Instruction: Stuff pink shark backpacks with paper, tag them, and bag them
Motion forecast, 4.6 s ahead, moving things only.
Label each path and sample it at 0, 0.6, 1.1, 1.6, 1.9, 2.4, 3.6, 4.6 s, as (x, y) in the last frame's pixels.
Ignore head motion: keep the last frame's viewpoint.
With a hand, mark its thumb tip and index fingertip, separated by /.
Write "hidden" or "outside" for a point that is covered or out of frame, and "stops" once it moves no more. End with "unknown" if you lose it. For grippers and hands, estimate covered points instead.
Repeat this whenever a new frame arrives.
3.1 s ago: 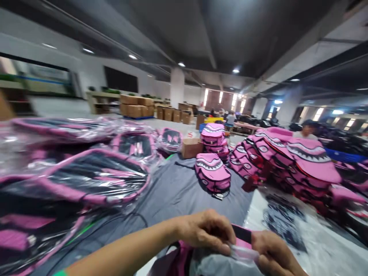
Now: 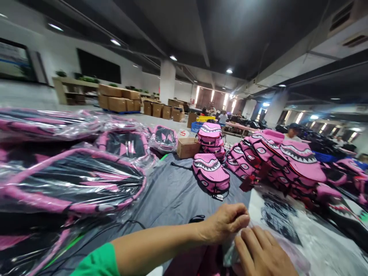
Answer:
pink shark backpack: (210, 259) (268, 265) outside outside outside outside (263, 257) (252, 259)
white tissue paper sheet: (233, 251) outside outside outside outside outside (271, 235) (258, 221)
left hand: (252, 221)/(245, 226) (247, 237)/(240, 249) (235, 258)/(243, 268) outside outside (285, 269)/(259, 273) (281, 244)/(260, 237) (264, 227)/(258, 196)
right hand: (239, 244)/(236, 242) outside/(229, 264) outside/(280, 264) outside outside outside (304, 243)/(299, 250) (270, 215)/(262, 209)

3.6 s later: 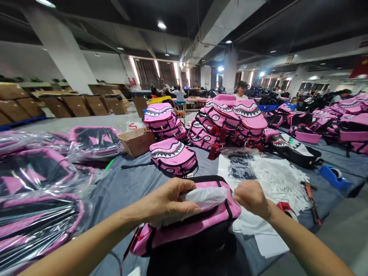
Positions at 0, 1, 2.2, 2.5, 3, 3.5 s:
pink shark backpack: (190, 226) (182, 233) (162, 236) (156, 228) (160, 237) (167, 239)
white tissue paper sheet: (201, 199) (189, 192) (185, 186) (187, 179) (182, 189) (183, 194)
left hand: (205, 206)/(195, 205) (191, 197)/(193, 166) (200, 166)/(200, 182) (197, 169)/(198, 182) (199, 169)/(200, 183) (200, 169)/(201, 184)
right hand: (231, 189)/(232, 194) (199, 181)/(195, 178) (185, 212)/(170, 212) (165, 211)/(162, 209) (181, 220)/(170, 219) (170, 254)/(173, 219)

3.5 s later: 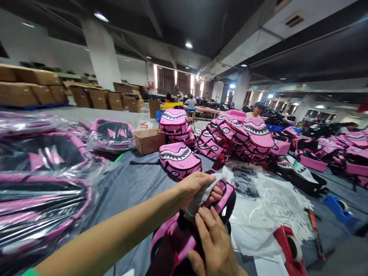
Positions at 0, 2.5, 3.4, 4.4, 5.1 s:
pink shark backpack: (187, 234) (207, 227) (191, 246) (203, 226) (190, 230)
white tissue paper sheet: (202, 195) (195, 190) (208, 198) (207, 199) (200, 183)
left hand: (218, 176)/(219, 189) (224, 177)/(211, 185) (228, 185)/(219, 191) (230, 187)/(223, 188) (207, 178)/(205, 184)

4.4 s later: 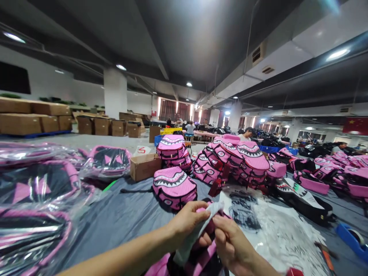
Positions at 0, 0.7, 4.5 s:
pink shark backpack: (193, 261) (179, 266) (180, 225)
white tissue paper sheet: (198, 228) (193, 210) (182, 194)
left hand: (218, 210)/(214, 214) (198, 203)/(196, 210) outside
right hand: (214, 215)/(216, 230) (206, 250)/(199, 235) outside

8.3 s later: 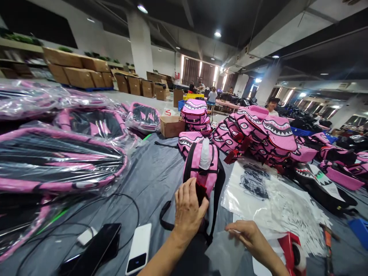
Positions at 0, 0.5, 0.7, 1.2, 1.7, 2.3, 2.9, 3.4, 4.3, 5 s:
white tissue paper sheet: (224, 253) (203, 236) (199, 197) (205, 211) (202, 203) (207, 199) (206, 187) (206, 189) (197, 186) (202, 196)
dark red hang tag: (200, 195) (188, 209) (203, 226) (192, 206) (192, 200) stops
left hand: (202, 196)/(196, 180) (198, 185)/(203, 179) (203, 217)/(209, 210) (191, 189)/(191, 185) (190, 172)/(190, 175) (196, 167)/(194, 173) (198, 169)/(192, 176) (189, 177)/(186, 181) (194, 179)/(191, 175) (191, 173)/(183, 171)
right hand: (230, 233)/(224, 237) (203, 214)/(200, 218) (209, 183)/(209, 190) (212, 179)/(211, 183) (213, 176)/(216, 185) (213, 171)/(217, 178) (199, 171)/(206, 174) (198, 171)/(204, 174) (201, 180)/(193, 183) (196, 179)/(194, 178)

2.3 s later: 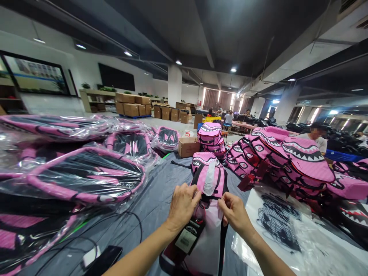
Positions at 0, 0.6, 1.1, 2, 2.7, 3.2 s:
white tissue paper sheet: (208, 234) (207, 217) (208, 221) (199, 215) (202, 229) (200, 228)
left hand: (200, 191)/(198, 198) (199, 195)/(195, 201) (191, 202)/(189, 206) (196, 205)/(195, 200) (193, 198)/(186, 194) (188, 198)/(189, 204)
right hand: (217, 199)/(222, 207) (202, 197)/(209, 201) (201, 196)/(207, 200) (204, 207)/(195, 210) (198, 205)/(197, 204) (195, 200)/(198, 199)

